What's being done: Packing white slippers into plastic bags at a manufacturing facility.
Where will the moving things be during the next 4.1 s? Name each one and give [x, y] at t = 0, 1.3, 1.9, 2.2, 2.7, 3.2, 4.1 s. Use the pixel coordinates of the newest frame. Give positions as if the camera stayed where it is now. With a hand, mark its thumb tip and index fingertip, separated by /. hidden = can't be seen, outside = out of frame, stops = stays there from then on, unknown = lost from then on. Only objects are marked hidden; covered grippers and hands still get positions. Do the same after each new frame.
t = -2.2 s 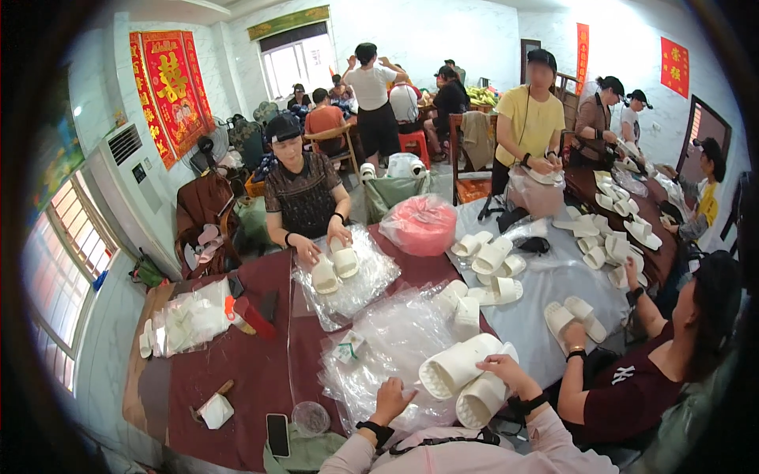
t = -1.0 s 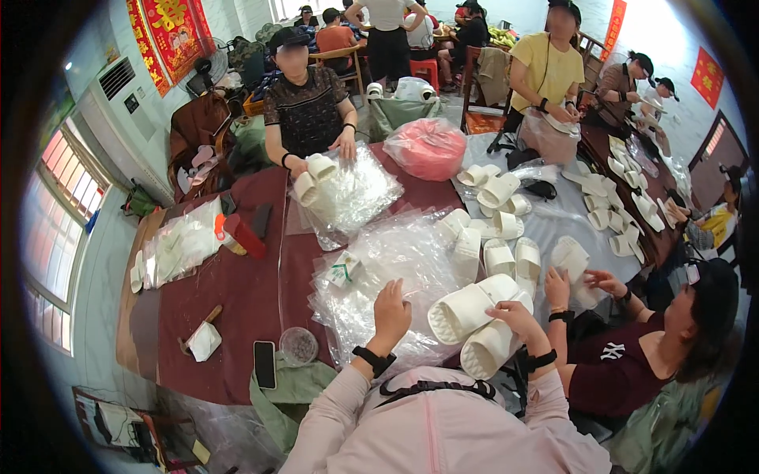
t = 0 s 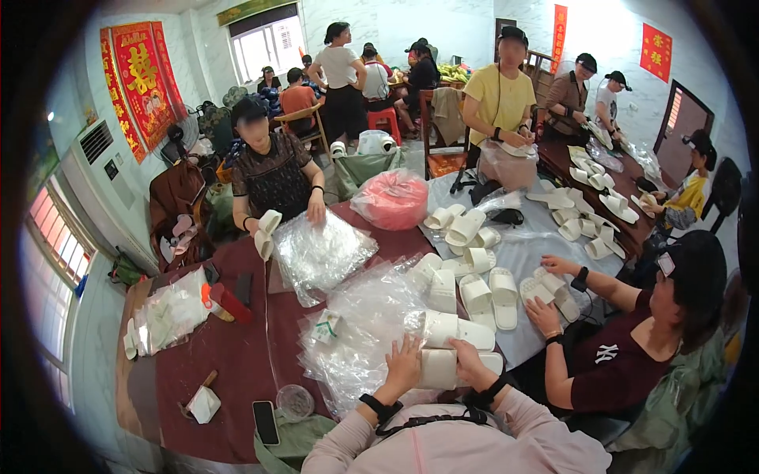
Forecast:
pair of white slippers: [454, 350] [373, 355] [378, 359] [384, 359] [388, 361] [400, 357] [371, 389]
clear plastic bag: [374, 335] [363, 342] [371, 347] [371, 347] [375, 349] [381, 353] [354, 391]
left hand: [420, 353]/[417, 336] [401, 358]/[398, 347] [389, 375]/[374, 370] [380, 370]/[362, 364] [376, 364]/[362, 361] [341, 350]/[341, 349] [306, 381]/[308, 382]
right hand: [447, 340]/[443, 344] [389, 346]/[379, 353] [383, 346]/[370, 348] [380, 338]/[365, 337] [393, 325]/[375, 318] [420, 310]/[408, 318] [414, 377]/[415, 349]

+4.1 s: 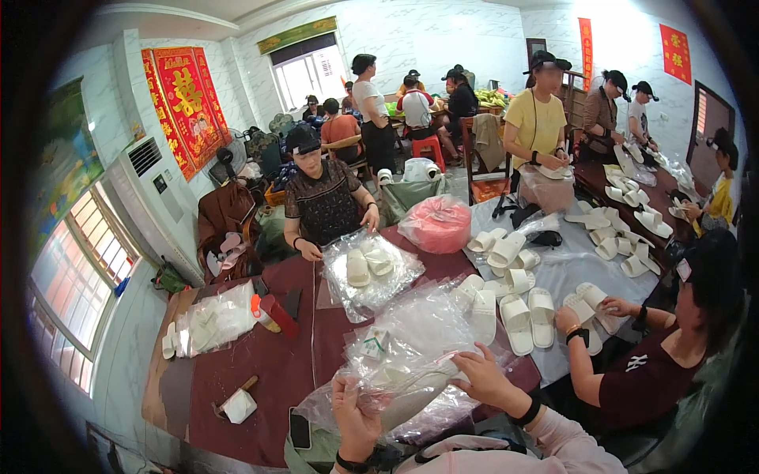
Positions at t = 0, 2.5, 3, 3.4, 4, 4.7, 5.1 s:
pair of white slippers: [409, 392] outside outside outside outside hidden hidden
clear plastic bag: [394, 393] outside outside outside outside hidden hidden
green woven sack: [314, 450] [353, 467] [356, 465] [356, 473] [353, 471] [360, 461] [335, 461]
left hand: [350, 380]/[352, 382] outside outside outside outside outside [423, 423]/[419, 413]
right hand: [451, 385]/[454, 359] [420, 472]/[416, 471] outside outside outside/[404, 470] [456, 448]/[454, 440] [501, 367]/[503, 360]

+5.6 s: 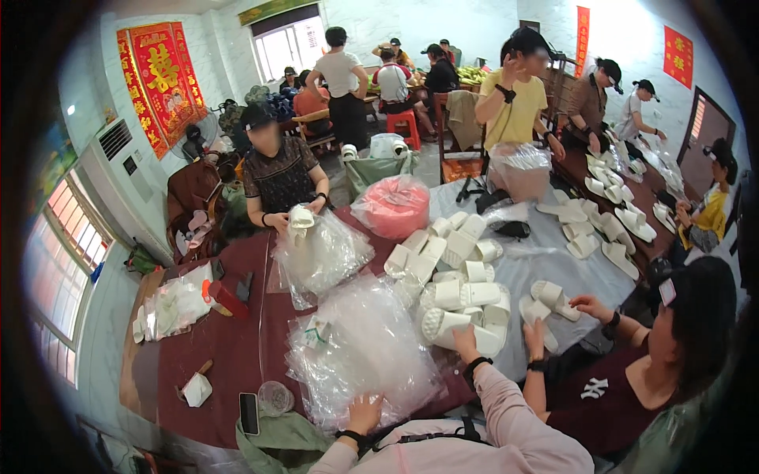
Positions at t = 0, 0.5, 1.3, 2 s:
pair of white slippers: [460, 331] [464, 315] [464, 314] [404, 374]
right hand: [455, 331]/[469, 324] [451, 312]/[471, 293] [456, 314]/[458, 307] [425, 354]/[422, 353]

